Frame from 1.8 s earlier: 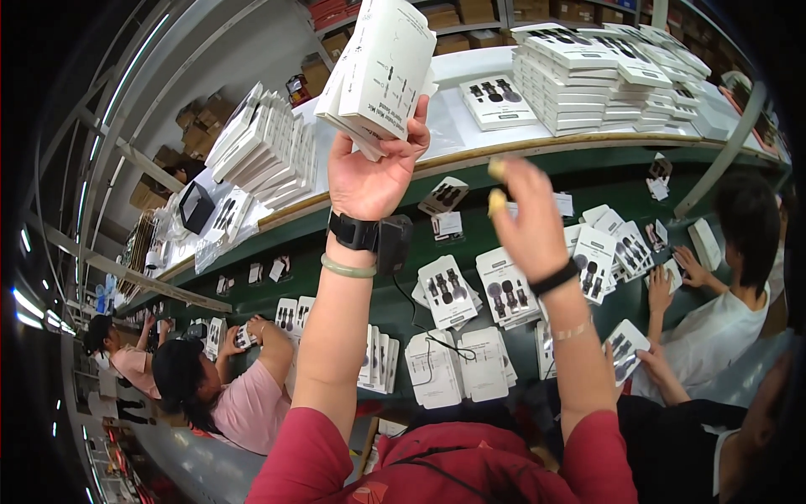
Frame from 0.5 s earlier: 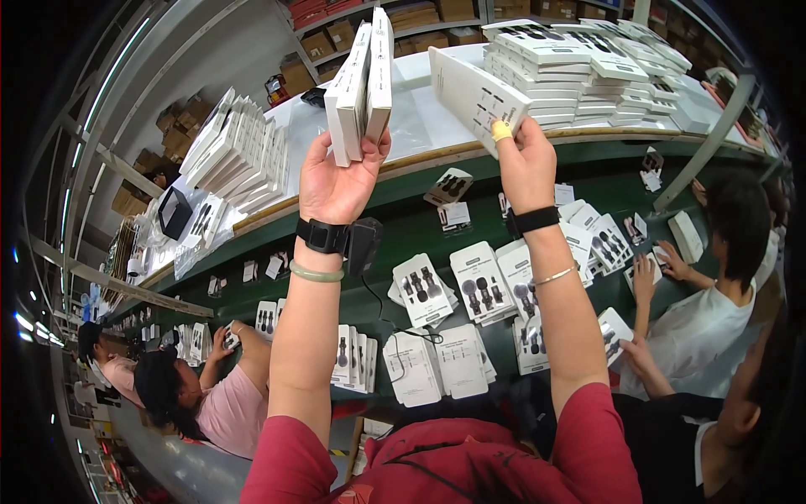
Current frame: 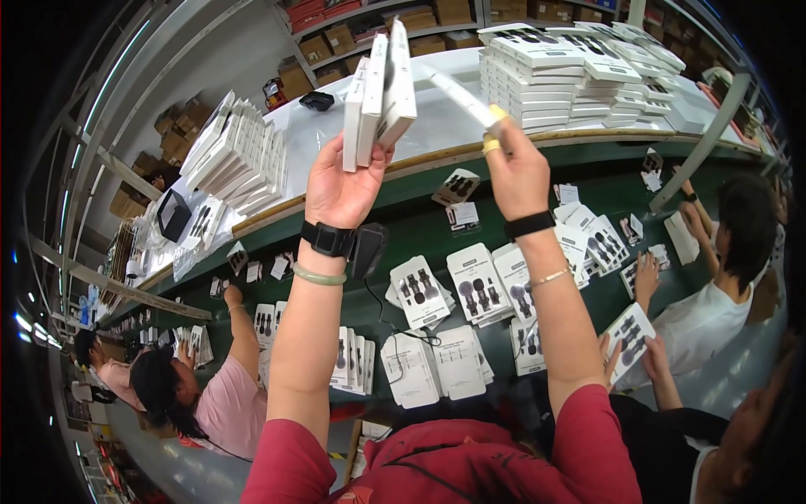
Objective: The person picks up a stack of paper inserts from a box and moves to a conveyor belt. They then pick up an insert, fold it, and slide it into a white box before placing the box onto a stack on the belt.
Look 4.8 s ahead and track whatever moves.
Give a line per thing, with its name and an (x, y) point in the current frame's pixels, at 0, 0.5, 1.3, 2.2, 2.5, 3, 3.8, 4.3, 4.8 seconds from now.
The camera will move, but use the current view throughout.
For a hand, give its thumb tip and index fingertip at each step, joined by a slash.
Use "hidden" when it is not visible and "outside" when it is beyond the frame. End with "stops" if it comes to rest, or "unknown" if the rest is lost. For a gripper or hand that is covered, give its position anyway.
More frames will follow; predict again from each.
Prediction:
bunch of white microphone boxes: (375, 96) (418, 96) (355, 93) (396, 111) (381, 106) (359, 97) (366, 106) (423, 123) (440, 73)
white microphone box: (463, 98) (473, 109) (490, 129) stops
white microphone box: (399, 86) (463, 83) (462, 100) (488, 101) stops
white microphone box: (373, 98) (433, 89) (367, 90) (449, 108) (440, 110) (428, 113) (463, 107) (458, 90) (468, 104)
left hand: (343, 134)/(366, 119) (393, 115)/(392, 108) (328, 131)/(370, 108) (384, 123)/(389, 112) (370, 125)/(368, 116) (349, 129)/(373, 110) (345, 132)/(378, 119) (406, 137)/(434, 130) (423, 69)/(427, 71)
right hand: (490, 142)/(492, 124) (475, 113)/(478, 97) (492, 103)/(504, 98) (405, 131)/(422, 90) (386, 151)/(398, 98) (405, 163)/(394, 104) (495, 150)/(476, 116) (480, 161)/(479, 123) (502, 190)/(518, 145)

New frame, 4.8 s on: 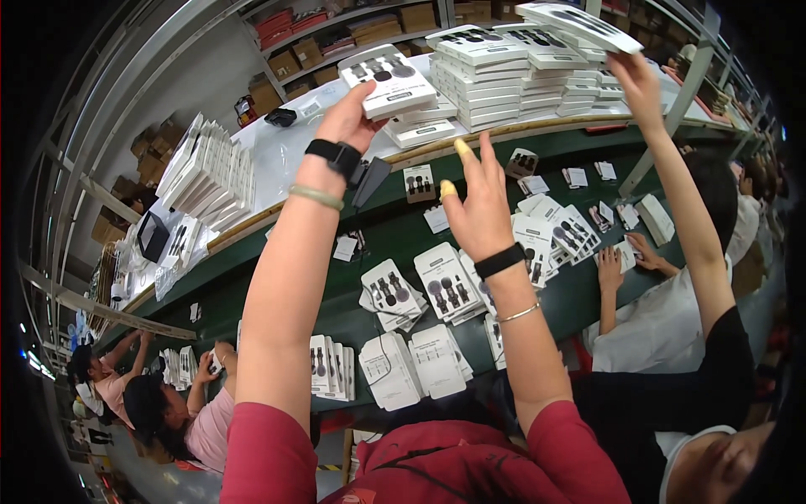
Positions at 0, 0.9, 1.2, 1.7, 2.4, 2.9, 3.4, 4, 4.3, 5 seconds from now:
white microphone carton: (389, 370) (389, 370) (389, 370) (384, 374) (410, 371) (408, 382) (434, 390) (457, 397) (431, 398) (400, 400)
left hand: (369, 78)/(375, 79) (381, 89)/(389, 100) (193, 220)/(238, 213) (369, 399)/(372, 392) (408, 365)/(401, 365) (400, 365)/(407, 362) (427, 386)/(467, 381) (444, 415)/(477, 393) (421, 417)/(448, 394) (379, 389)/(389, 377)
right hand: (450, 187)/(463, 141) (472, 252)/(476, 228) (435, 306)/(439, 301) (411, 377)/(404, 365) (436, 359)/(431, 348) (435, 356)/(438, 346) (468, 372)/(481, 359) (478, 395)/(479, 383) (456, 392)/(452, 377) (442, 371)/(434, 351)

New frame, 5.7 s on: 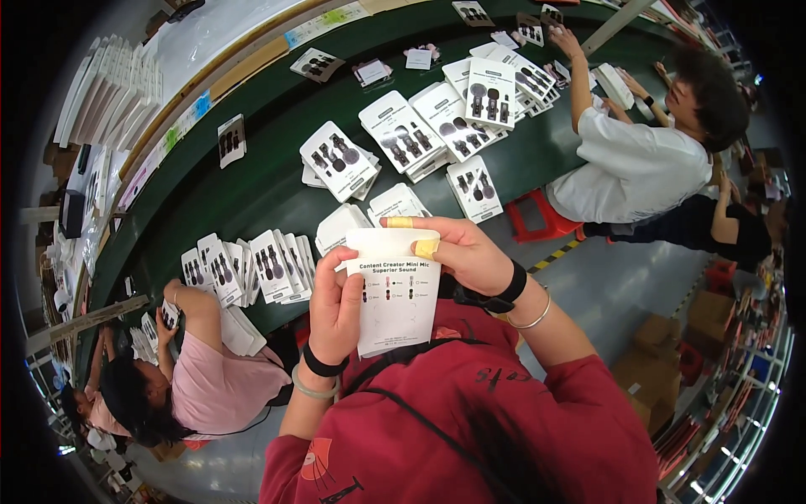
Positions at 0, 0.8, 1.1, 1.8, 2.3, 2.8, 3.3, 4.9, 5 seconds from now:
white microphone carton: (394, 289) (397, 300) (401, 304) (399, 311) (397, 316) (426, 305) (477, 269) (481, 261) (482, 261)
white microphone box: (475, 189) (475, 189) (475, 189) (475, 189) (475, 189) (475, 189) (475, 189) (498, 195) (497, 198)
left hand: (358, 278)/(351, 249) (351, 271)/(355, 248) (360, 260)/(363, 255) (361, 265)/(354, 269) (355, 272)/(348, 285) (403, 291)/(402, 264) (447, 297)/(454, 268) (434, 288)/(456, 262) (434, 287)/(456, 261)
right hand: (416, 247)/(390, 225) (405, 274)/(387, 258) (407, 268)/(390, 261) (401, 272)/(397, 264) (414, 301)/(404, 284) (468, 305)/(449, 281) (513, 272)/(497, 254) (518, 199)/(491, 202) (512, 201)/(490, 202)

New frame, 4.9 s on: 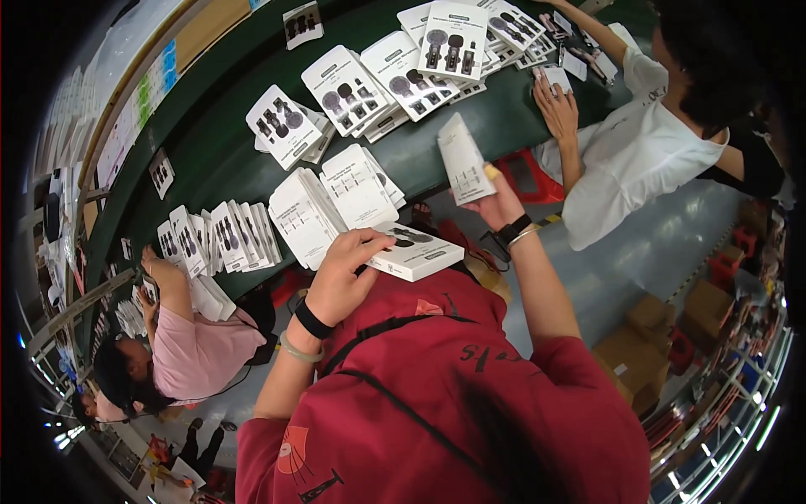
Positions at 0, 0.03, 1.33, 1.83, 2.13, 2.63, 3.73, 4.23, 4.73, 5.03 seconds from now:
white microphone carton: (411, 251) (411, 250) (442, 191) (450, 148) (452, 139) (437, 146) (428, 155) stops
white microphone box: (465, 159) (464, 162) (424, 140) hidden hidden hidden hidden hidden hidden hidden
left hand: (370, 270)/(392, 243) (370, 269)/(393, 242) (375, 238)/(373, 211) (342, 262)/(332, 250) (336, 271)/(330, 259) (317, 267)/(311, 255) (286, 261)/(298, 271) (271, 263)/(272, 257) (226, 297)/(226, 288) (299, 258)/(288, 257)
right hand: (490, 165)/(461, 164) (484, 166)/(462, 164) (466, 193)/(461, 177) (473, 152)/(470, 139) (472, 142)/(472, 132) (447, 155)/(443, 148) (385, 172)/(377, 169) (390, 172)/(381, 169) (374, 184)/(366, 181) (390, 187)/(382, 183)

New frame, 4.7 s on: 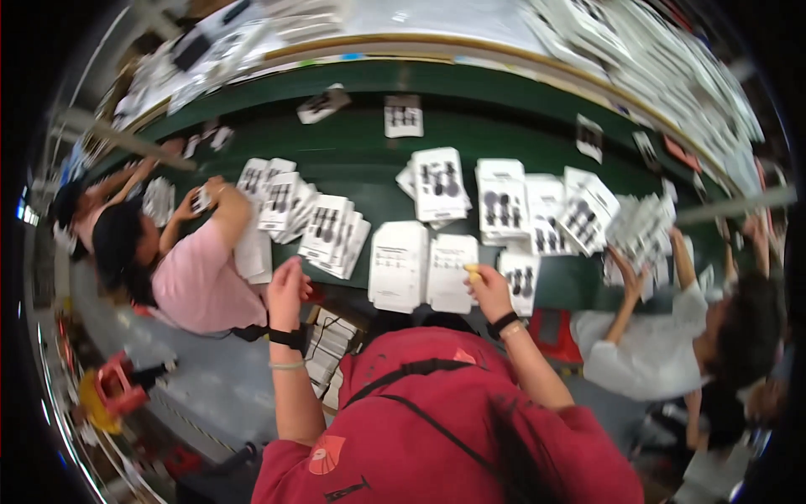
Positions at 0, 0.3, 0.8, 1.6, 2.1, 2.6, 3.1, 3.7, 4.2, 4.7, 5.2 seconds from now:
white microphone carton: (397, 265) (397, 265) (403, 263) (388, 268) (384, 274) (425, 278) (434, 292) (410, 302) (401, 313) (395, 314) (394, 319)
left hand: (294, 266)/(296, 259) (363, 285)/(352, 277) (391, 275)/(381, 266) (373, 273)/(365, 270) (357, 274)/(362, 274) (381, 281)/(388, 276) (394, 296)/(403, 286) (383, 327)/(432, 299) (378, 326)/(398, 303) (378, 292)/(381, 262) (377, 296)/(380, 264)
right hand: (471, 275)/(466, 269) (480, 286)/(475, 279) (474, 295)/(471, 287) (458, 280)/(461, 266) (452, 272)/(451, 259) (428, 271)/(430, 254) (436, 284)/(448, 273) (438, 303)/(449, 295) (431, 308)/(432, 292) (454, 286)/(443, 266) (435, 287)/(419, 261)

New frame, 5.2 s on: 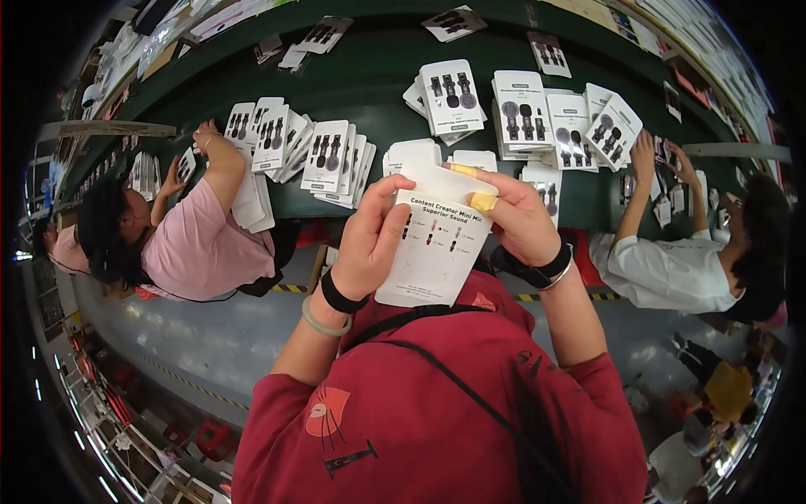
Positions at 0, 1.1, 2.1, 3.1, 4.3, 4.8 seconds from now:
white microphone carton: (436, 237) (433, 254) (542, 199) (555, 185) stops
white microphone carton: (411, 157) (411, 157) (411, 157) (446, 213) (437, 220) (440, 229)
left hand: (405, 215)/(404, 178) (426, 189)/(422, 194) (400, 196)/(377, 193) (422, 221)/(422, 216) (412, 197)/(416, 173) (412, 210)/(403, 161)
right hand: (475, 197)/(450, 171) (472, 209)/(453, 196) (554, 229)/(553, 204) (469, 190)/(475, 173) (484, 203)/(479, 177) (479, 190)/(456, 166)

